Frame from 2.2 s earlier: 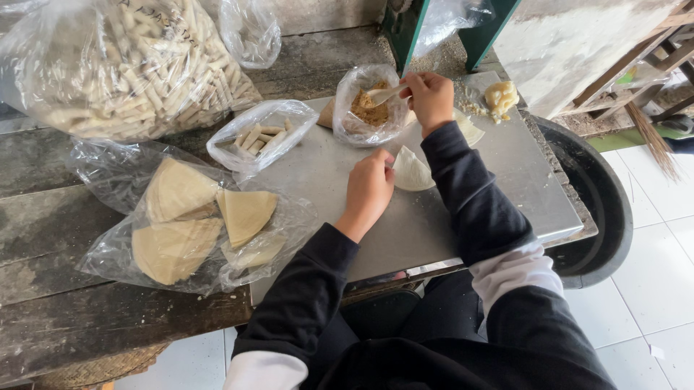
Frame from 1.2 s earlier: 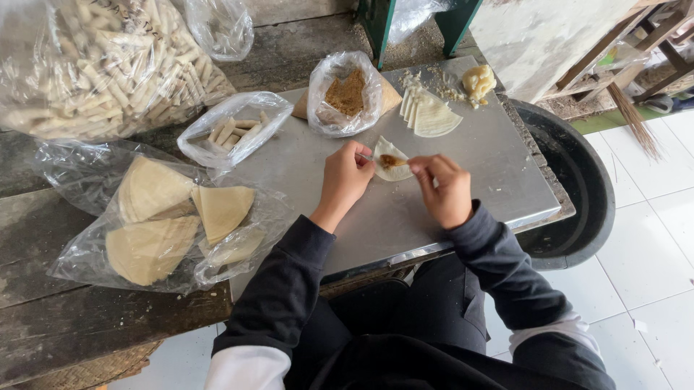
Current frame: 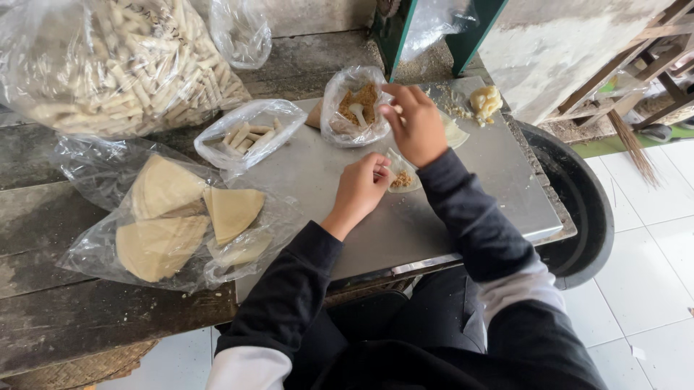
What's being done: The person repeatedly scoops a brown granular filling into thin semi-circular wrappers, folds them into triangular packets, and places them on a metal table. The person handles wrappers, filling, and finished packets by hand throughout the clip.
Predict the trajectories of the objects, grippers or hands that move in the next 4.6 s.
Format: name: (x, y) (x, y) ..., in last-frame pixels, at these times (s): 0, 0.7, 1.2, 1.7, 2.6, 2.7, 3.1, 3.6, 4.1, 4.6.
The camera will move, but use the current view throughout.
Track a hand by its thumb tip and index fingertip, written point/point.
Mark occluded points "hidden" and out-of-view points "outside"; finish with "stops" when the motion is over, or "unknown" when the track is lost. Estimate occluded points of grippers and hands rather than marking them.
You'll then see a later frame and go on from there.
thin pale pastry wrapper: (401, 174) (402, 171) (395, 165) (395, 167) (392, 169) (393, 168) (394, 170) (395, 167) (392, 163) (393, 160)
left hand: (386, 174)/(387, 163) (393, 177)/(388, 166) (390, 175)/(388, 166) (392, 179)/(386, 179) (391, 179)/(386, 179) (387, 173)/(385, 176) (395, 172)/(386, 171) (396, 168)/(385, 169) (390, 163)/(384, 166) (388, 158)/(384, 162)
right hand: (383, 107)/(384, 87) (420, 174)/(426, 171) (399, 177)/(398, 170) (398, 191)/(396, 176) (405, 179)/(403, 173) (403, 177)/(402, 171) (401, 174)/(403, 170) (400, 169)/(406, 164) (399, 165)/(403, 159) (399, 159)/(400, 154)

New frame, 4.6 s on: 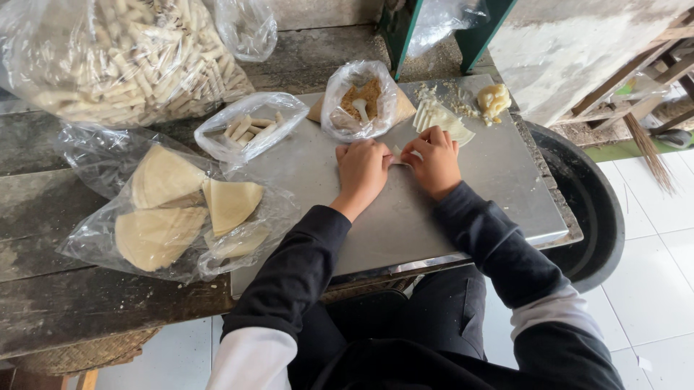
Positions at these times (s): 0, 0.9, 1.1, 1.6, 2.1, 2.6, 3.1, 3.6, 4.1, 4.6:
thin pale pastry wrapper: (397, 159) (395, 144) (395, 142) (398, 146) (269, 84) hidden hidden hidden hidden hidden
thin pale pastry wrapper: (454, 128) (454, 128) (454, 128) (454, 128) (430, 128) (396, 168) (405, 166) (407, 166) (405, 165) (398, 166)
thin pale pastry wrapper: hidden hidden hidden hidden hidden hidden (425, 143) (447, 129) stops
left hand: (392, 157)/(388, 161) (387, 152)/(385, 139) (394, 150)/(385, 144) (397, 149)/(387, 150) (269, 92)/(263, 104) (269, 107)/(250, 104) (388, 167)/(381, 159) (384, 168)/(391, 161) (388, 173)/(385, 166) (386, 173)/(372, 166)
right hand: (404, 158)/(404, 153) (433, 151)/(405, 126) (450, 142)/(429, 125) (438, 133)/(440, 131) (422, 128)/(425, 123) (397, 153)/(393, 148) (427, 161)/(430, 156) (456, 110)/(459, 109) (463, 114)/(468, 114) (386, 119)/(392, 110)

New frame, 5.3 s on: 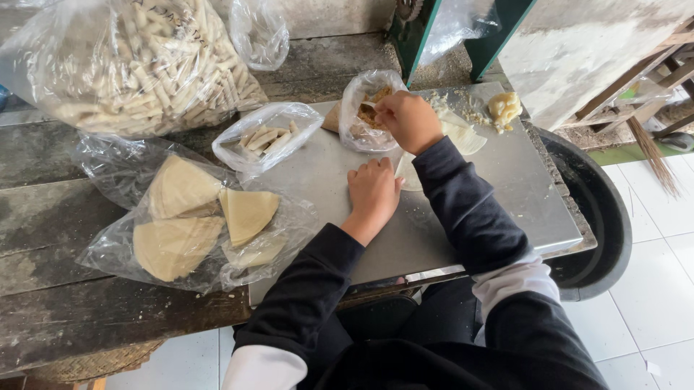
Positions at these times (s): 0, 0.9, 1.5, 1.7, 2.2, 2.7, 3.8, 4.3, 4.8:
small white plastic spoon: (371, 106) (389, 103) (438, 143) (435, 164) (422, 176) (444, 189) (372, 118) stops
left hand: (401, 181)/(387, 172) (396, 177)/(391, 168) (395, 178)/(392, 170) (395, 177)/(392, 170) (395, 177)/(391, 169) (397, 177)/(392, 170) (409, 177)/(404, 167) (411, 180)/(406, 171) (414, 193)/(407, 184)
right hand: (379, 120)/(379, 111) (418, 91)/(409, 92) (479, 136)/(467, 136) (472, 157)/(462, 158) (449, 186)/(445, 179) (464, 207)/(454, 196) (437, 180)/(446, 176) (418, 179)/(419, 172) (418, 183)/(417, 177)

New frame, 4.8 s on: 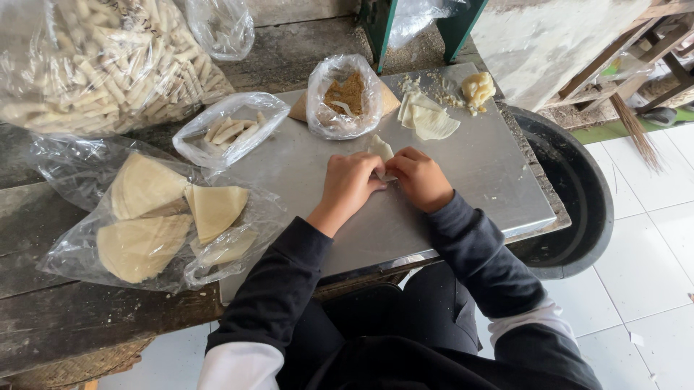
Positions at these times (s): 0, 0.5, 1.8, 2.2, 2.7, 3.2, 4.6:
thin pale pastry wrapper: (382, 156) (380, 152) (378, 155) (377, 151) (383, 162) (376, 158) (270, 89)
thin pale pastry wrapper: (434, 124) (434, 124) (434, 124) (434, 124) (434, 124) (434, 124) (423, 109)
left hand: (386, 182)/(379, 173) (382, 165)/(376, 162) (380, 163)/(373, 161) (377, 154)/(370, 154) (376, 162)/(367, 163) (366, 146)/(365, 145) (271, 97)/(262, 107)
right hand: (390, 171)/(389, 166) (387, 166)/(385, 161) (386, 164)/(387, 154) (384, 150)/(385, 144) (391, 161)/(393, 155) (400, 162)/(381, 144) (408, 135)/(410, 131)

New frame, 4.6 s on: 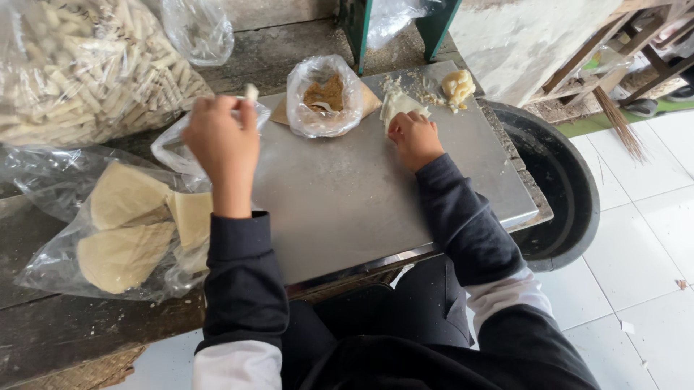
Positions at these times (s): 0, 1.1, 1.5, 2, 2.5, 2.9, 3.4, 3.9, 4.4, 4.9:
small white plastic spoon: (322, 106) (335, 82) (329, 92) (336, 105) (345, 99) (360, 98) (380, 156) (374, 169) (392, 163) (329, 101)
thin pale pastry wrapper: (404, 110) (363, 156) (363, 156) (363, 156) (363, 156) (370, 160) (367, 163) (361, 163) stops
left hand: (251, 103)/(243, 112) (325, 135)/(323, 120) (323, 139)/(327, 139) (366, 169)/(350, 161) (365, 162)/(354, 158) (350, 165)/(346, 157) (347, 170)/(340, 158) (342, 170)/(337, 158) (344, 165)/(338, 157) (343, 166)/(341, 155)
right hand: (392, 136)/(394, 132) (342, 89)/(342, 84) (338, 90)/(340, 88) (347, 91)/(345, 94) (357, 86)/(353, 88) (397, 88)/(386, 91) (411, 145)/(402, 147) (390, 175)/(382, 168) (408, 172)/(403, 168) (339, 114)/(339, 97)

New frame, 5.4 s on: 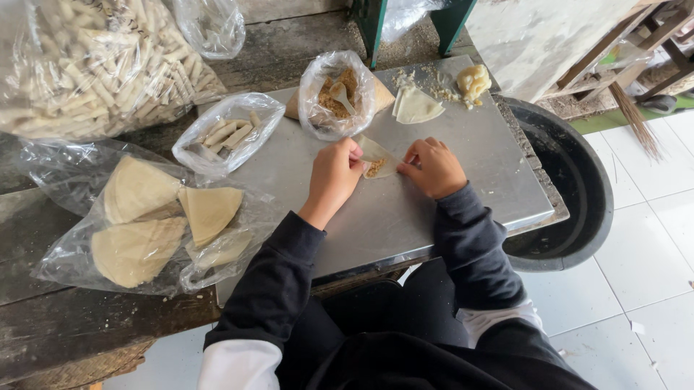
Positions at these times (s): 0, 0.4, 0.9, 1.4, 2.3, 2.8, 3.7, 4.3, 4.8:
thin pale pastry wrapper: (375, 160) (375, 158) (371, 155) (371, 152) (366, 153) (367, 151) (369, 154) (363, 141) (390, 162)
left hand: (365, 162)/(358, 154) (366, 162)/(360, 159) (367, 170)/(364, 159) (372, 171)/(363, 165) (364, 159)/(358, 162) (361, 155)/(359, 156) (358, 154)/(353, 156) (356, 152)/(357, 140) (386, 159)/(383, 174)
right hand: (401, 167)/(412, 162) (389, 160)/(395, 151) (379, 169)/(370, 164) (379, 168)/(374, 162) (375, 158)/(375, 155) (374, 156)/(376, 150) (375, 154)/(373, 145) (389, 154)/(365, 130) (404, 127)/(405, 120)

